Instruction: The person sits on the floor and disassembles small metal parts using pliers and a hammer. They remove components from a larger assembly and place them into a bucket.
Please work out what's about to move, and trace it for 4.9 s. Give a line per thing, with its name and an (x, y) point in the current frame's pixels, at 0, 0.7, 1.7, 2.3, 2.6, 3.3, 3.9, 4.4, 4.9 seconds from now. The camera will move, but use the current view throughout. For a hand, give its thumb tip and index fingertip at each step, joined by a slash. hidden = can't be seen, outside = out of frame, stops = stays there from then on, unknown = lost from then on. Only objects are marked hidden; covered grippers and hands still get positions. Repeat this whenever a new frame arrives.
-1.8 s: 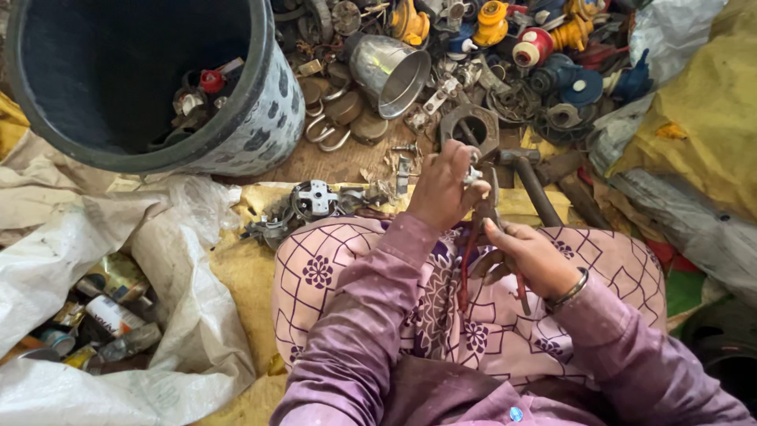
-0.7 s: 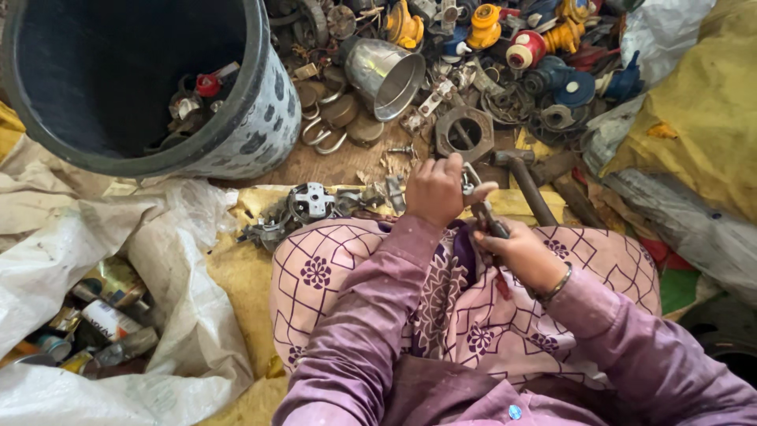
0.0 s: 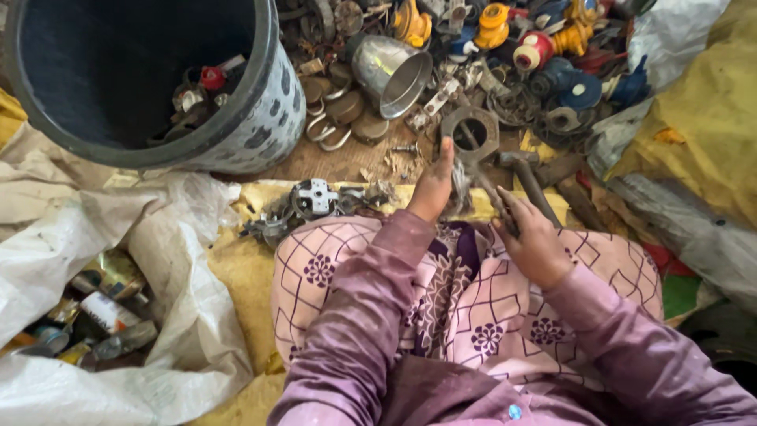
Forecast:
red-handled pliers: (499, 207) (505, 202) (490, 198) (498, 215) (501, 225) (488, 318) stops
silver metal bracket assembly: (458, 189) (475, 174) (457, 178) (450, 210) (456, 213) (467, 200) (468, 198) (459, 203) (458, 206)
left hand: (445, 144)/(451, 151) (504, 197)/(486, 140) (471, 162)/(467, 177) (449, 145)/(453, 176) (462, 149)/(482, 178) (481, 178)/(482, 177) (486, 174)/(466, 186) (481, 175)/(457, 186) (481, 172)/(457, 183)
right hand: (498, 223)/(504, 191) (508, 216)/(491, 197) (479, 218)/(481, 199) (492, 227)/(497, 181) (488, 265)/(494, 199) (511, 232)/(500, 234) (486, 199)/(477, 200) (475, 209)/(472, 204) (477, 200)/(469, 208)

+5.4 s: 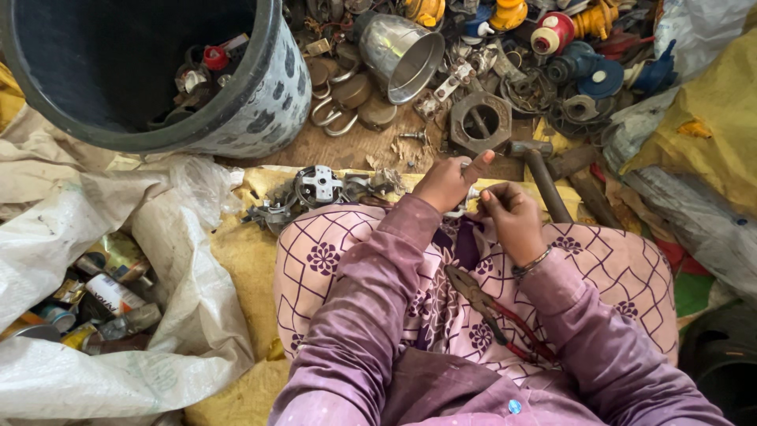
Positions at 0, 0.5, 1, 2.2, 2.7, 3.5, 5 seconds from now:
silver metal bracket assembly: (467, 196) (466, 198) (473, 199) (484, 191) (485, 189) (476, 206) (477, 203)
left hand: (490, 156)/(471, 175) (489, 159)/(470, 181) (499, 168)/(481, 181) (510, 180)/(483, 171) (513, 179)/(482, 170) (487, 154)/(490, 190) (496, 160)/(487, 184)
right hand: (483, 194)/(483, 196) (482, 196)/(483, 197) (491, 194)/(488, 209) (506, 192)/(494, 209) (497, 191)/(490, 197) (497, 198)/(502, 200) (504, 201)/(502, 203)

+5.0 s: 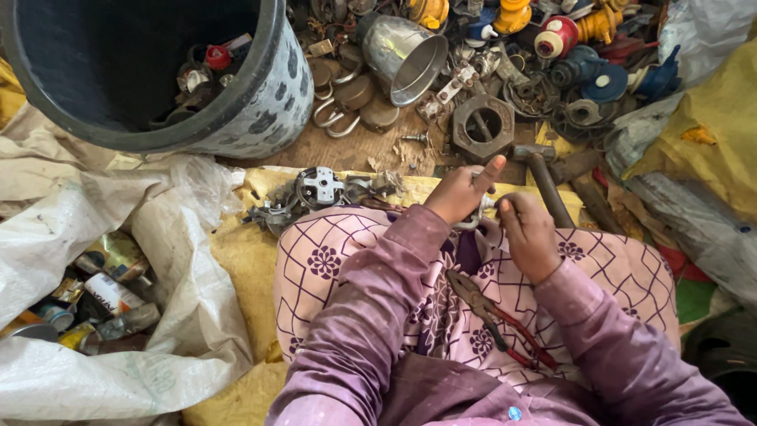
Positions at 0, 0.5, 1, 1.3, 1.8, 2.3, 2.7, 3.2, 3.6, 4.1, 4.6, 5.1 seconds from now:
silver metal bracket assembly: (479, 206) (471, 214) (488, 208) (492, 209) (491, 212) (514, 194) (502, 195) (506, 204) (498, 204) (485, 199) (486, 194) (466, 195)
left hand: (499, 163)/(489, 187) (480, 155)/(467, 167) (487, 167)/(485, 170) (493, 172)/(486, 172) (494, 172)/(489, 174) (470, 143)/(481, 156) (513, 221)/(515, 168) (488, 195)/(490, 180) (480, 197)/(467, 194) (464, 181)/(449, 187) (480, 189)/(483, 175) (476, 177)/(470, 183)
right hand: (506, 205)/(504, 206) (487, 210)/(489, 184) (507, 205)/(492, 187) (495, 211)/(486, 191) (494, 213)/(489, 198) (530, 191)/(521, 187) (521, 197)/(507, 195) (527, 198)/(523, 197) (517, 197)/(511, 194) (513, 198)/(502, 192) (472, 217)/(493, 189) (486, 207)/(488, 204)

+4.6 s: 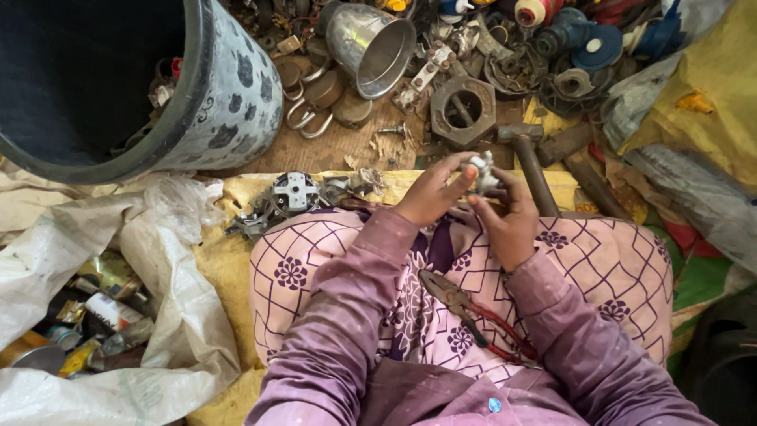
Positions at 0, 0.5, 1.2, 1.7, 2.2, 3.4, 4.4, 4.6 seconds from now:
silver metal bracket assembly: (480, 176) (460, 179) (459, 194) (454, 196) (455, 200) (455, 200) (470, 189) (466, 189)
left hand: (471, 173)/(477, 157) (467, 160)/(464, 166) (468, 163)/(460, 184) (466, 164)/(452, 177) (468, 168)/(449, 171) (463, 166)/(449, 181) (481, 167)/(465, 169) (475, 162)/(457, 171)
right hand: (467, 202)/(488, 171) (481, 191)/(483, 187) (471, 205)/(475, 200) (470, 201)/(476, 194) (465, 207)/(467, 205) (466, 210)/(467, 205) (479, 198)/(481, 205) (482, 194)/(479, 205)

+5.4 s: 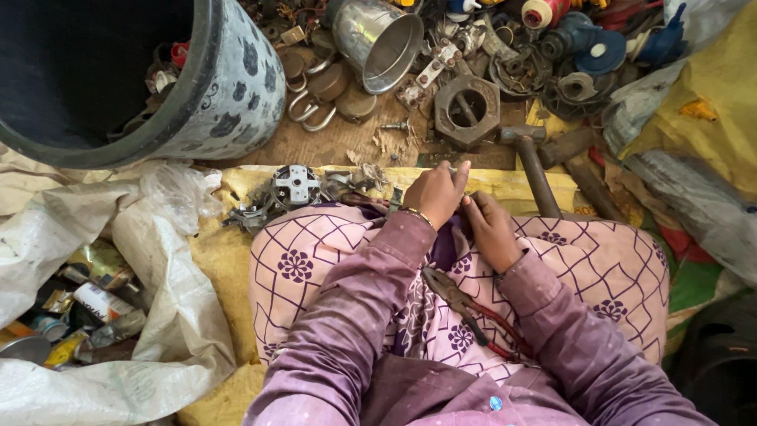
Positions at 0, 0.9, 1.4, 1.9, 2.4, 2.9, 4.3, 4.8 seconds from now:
silver metal bracket assembly: (458, 192) (448, 120) (465, 143) (467, 131) (439, 129) (450, 132) (463, 123) (463, 121)
left hand: (467, 164)/(449, 177) (426, 97)/(450, 104) (444, 114)/(419, 123) (454, 125)/(427, 113) (433, 114)/(418, 103) (424, 109)/(418, 101) (438, 125)/(437, 129) (435, 111)/(435, 118)
right hand: (465, 200)/(468, 210) (469, 200)/(477, 196) (453, 164)/(466, 157) (468, 121)/(474, 124) (424, 157)/(411, 132) (448, 143)/(459, 116) (467, 127)/(486, 104) (527, 174)/(545, 154)

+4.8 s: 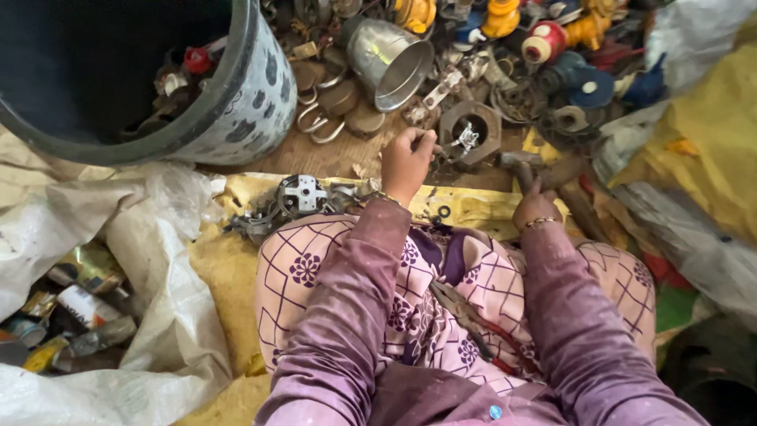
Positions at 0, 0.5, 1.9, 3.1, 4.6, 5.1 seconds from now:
silver metal bracket assembly: (459, 144) (454, 140) (450, 151) (411, 190) (439, 154) (450, 157)
hammer with wooden handle: (526, 181) (580, 142) (517, 157) (511, 168) (519, 175) (519, 175)
left hand: (434, 133)/(433, 139) (422, 136)/(421, 144) (418, 144)/(415, 151) (372, 121)/(378, 126) (407, 126)/(435, 123) (429, 126)/(454, 119)
right hand: (516, 198)/(532, 180) (579, 146)/(562, 147) (505, 166)/(503, 165) (459, 199)/(469, 159) (466, 183)/(453, 185) (473, 184)/(465, 183)

